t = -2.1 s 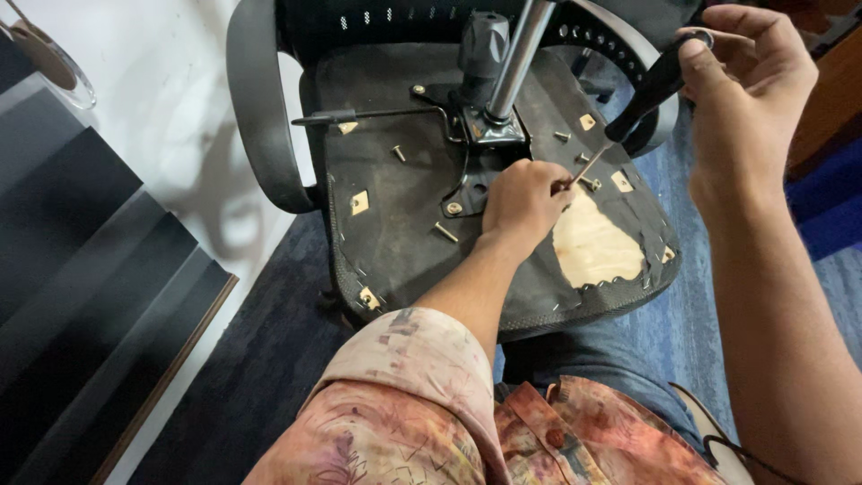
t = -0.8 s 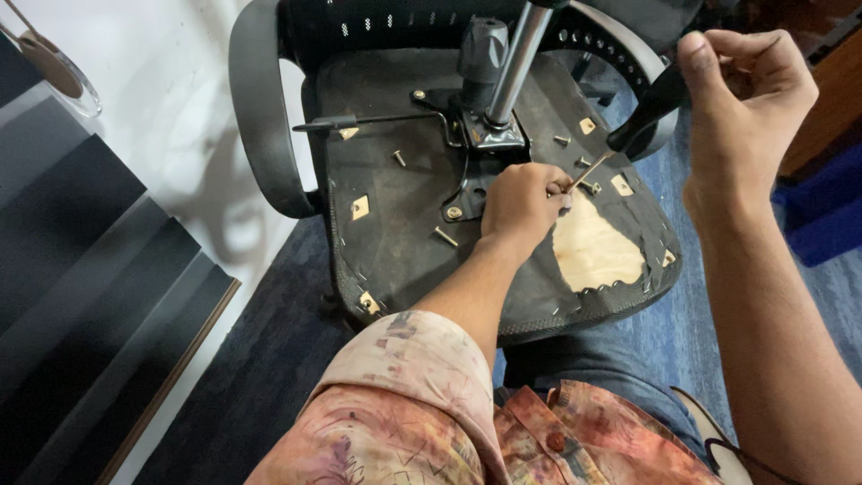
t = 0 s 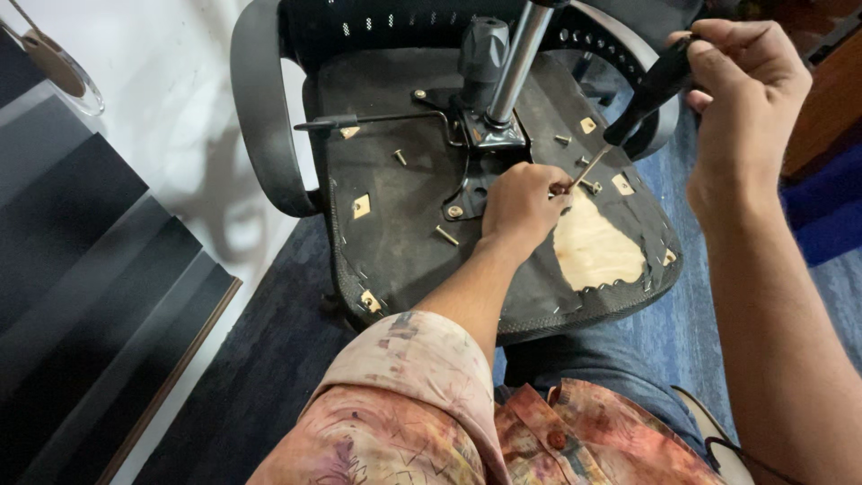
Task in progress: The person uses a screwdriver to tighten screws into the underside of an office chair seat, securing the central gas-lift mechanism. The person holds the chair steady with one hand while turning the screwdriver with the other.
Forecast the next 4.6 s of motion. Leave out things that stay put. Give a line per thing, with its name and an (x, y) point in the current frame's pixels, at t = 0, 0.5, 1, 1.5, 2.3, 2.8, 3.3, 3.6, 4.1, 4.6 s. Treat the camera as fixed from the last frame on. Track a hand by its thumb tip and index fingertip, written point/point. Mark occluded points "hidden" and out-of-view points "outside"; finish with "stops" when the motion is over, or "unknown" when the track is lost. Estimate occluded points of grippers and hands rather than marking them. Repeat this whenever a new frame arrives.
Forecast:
right hand: (703, 56)/(707, 48) (705, 58)/(708, 46) (713, 50)/(715, 46) (715, 46)/(714, 36) (690, 37)/(713, 39) (692, 27)/(707, 30) (683, 43)/(710, 36) (693, 49)/(703, 29) (704, 44)/(715, 37) (688, 53)/(705, 58)

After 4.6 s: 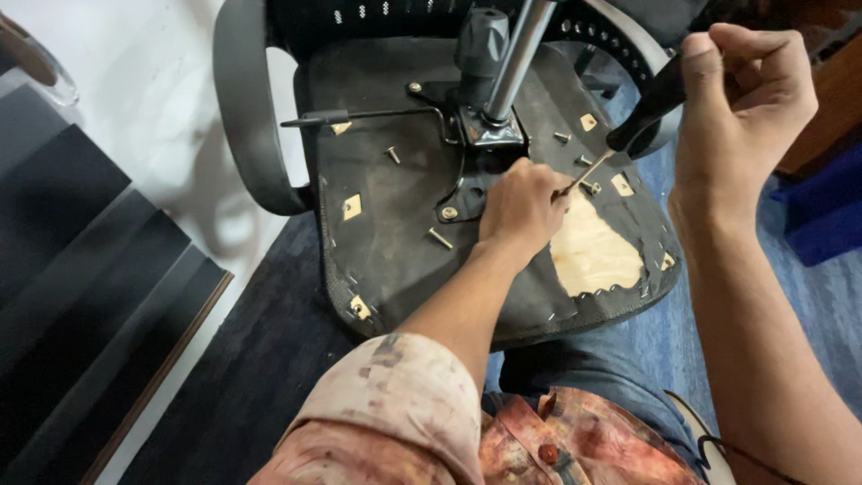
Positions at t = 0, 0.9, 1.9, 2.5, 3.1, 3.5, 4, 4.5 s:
right hand: (697, 52)/(715, 57) (694, 48)/(721, 53) (704, 26)/(718, 42) (714, 59)/(726, 59) (699, 53)/(724, 51) (722, 45)/(733, 55) (705, 57)/(713, 56) (694, 65)/(709, 59)

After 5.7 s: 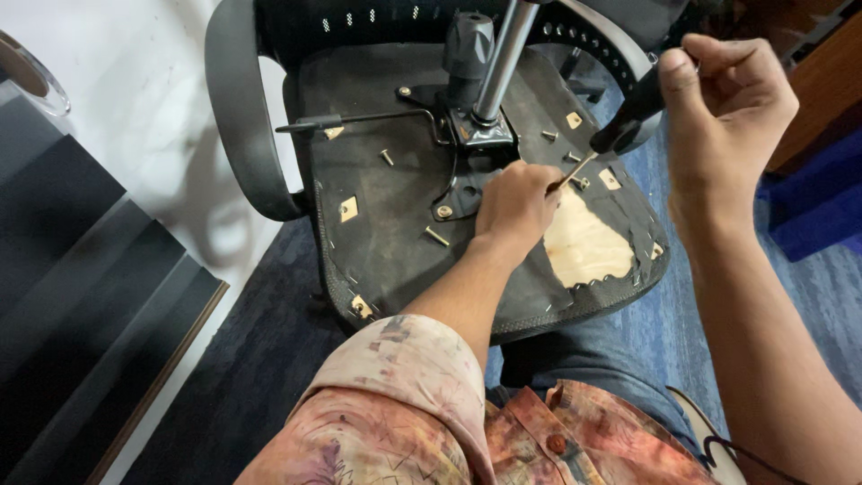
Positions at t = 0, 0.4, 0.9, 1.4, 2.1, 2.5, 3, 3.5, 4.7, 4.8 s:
right hand: (673, 57)/(688, 59) (677, 67)/(699, 64) (663, 68)/(700, 63) (663, 48)/(684, 62) (656, 64)/(703, 67) (653, 77)/(677, 56) (678, 61)/(681, 46) (703, 57)/(695, 40) (661, 45)/(690, 42) (669, 72)/(682, 56)

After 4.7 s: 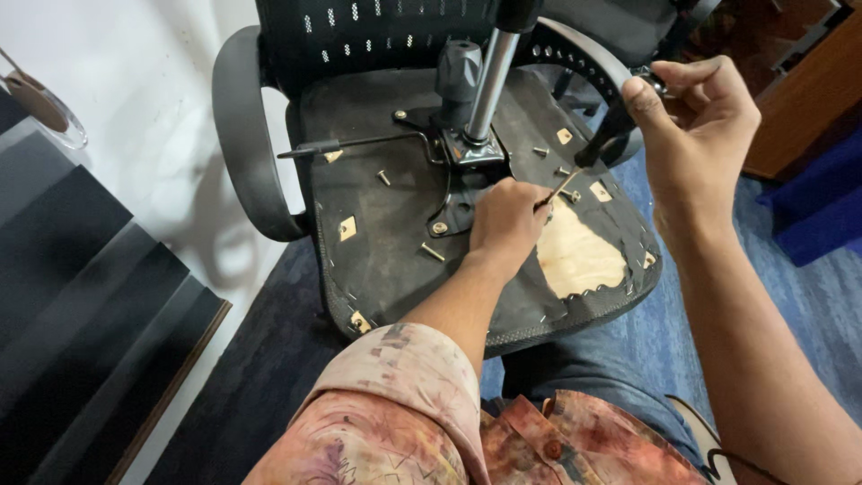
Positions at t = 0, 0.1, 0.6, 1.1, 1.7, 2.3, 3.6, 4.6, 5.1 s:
right hand: (628, 71)/(655, 66) (637, 95)/(649, 80) (636, 96)/(651, 83) (622, 90)/(654, 97) (653, 87)/(656, 78) (646, 81)/(661, 85) (644, 82)/(654, 69) (651, 91)/(668, 88) (667, 92)/(676, 89)

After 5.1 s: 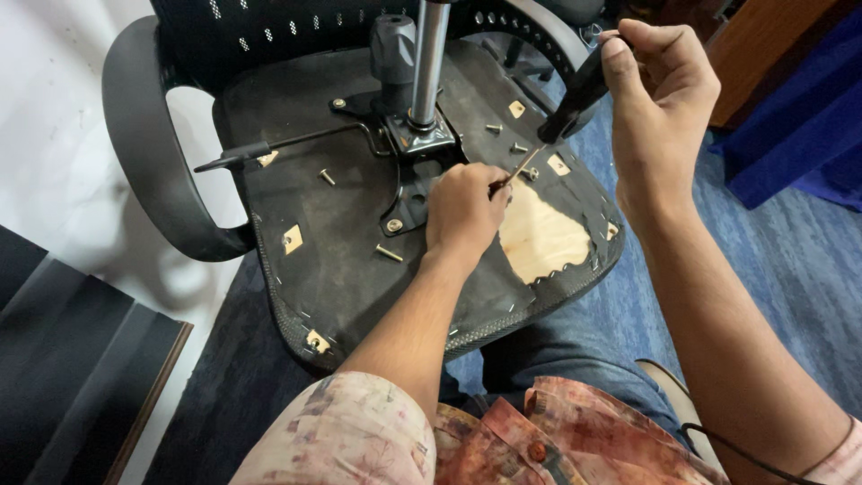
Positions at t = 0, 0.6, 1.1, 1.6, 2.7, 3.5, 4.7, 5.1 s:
right hand: (615, 54)/(624, 50) (587, 57)/(612, 37) (580, 60)/(605, 36) (575, 29)/(598, 29) (604, 49)/(605, 25) (608, 52)/(621, 29) (604, 62)/(621, 37) (587, 80)/(604, 47)

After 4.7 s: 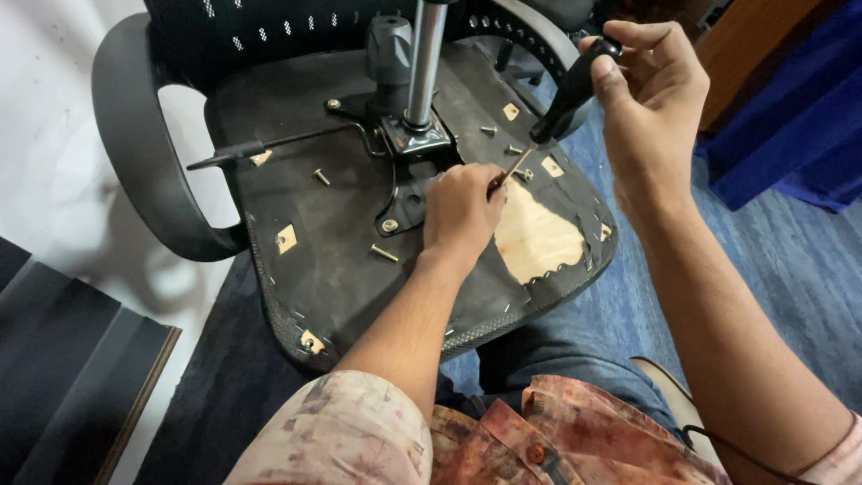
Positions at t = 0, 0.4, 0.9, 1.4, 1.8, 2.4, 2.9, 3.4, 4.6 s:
black-handled screwdriver: (556, 109) (545, 111) (550, 113) (553, 109) (552, 111) (546, 109) (548, 111) (537, 114) (540, 107)
right hand: (596, 65)/(612, 40) (579, 82)/(595, 50) (582, 51)/(588, 33) (584, 28)/(605, 28) (574, 45)/(611, 42) (561, 51)/(608, 42) (571, 64)/(610, 42) (558, 63)/(576, 38) (567, 38)/(574, 26)

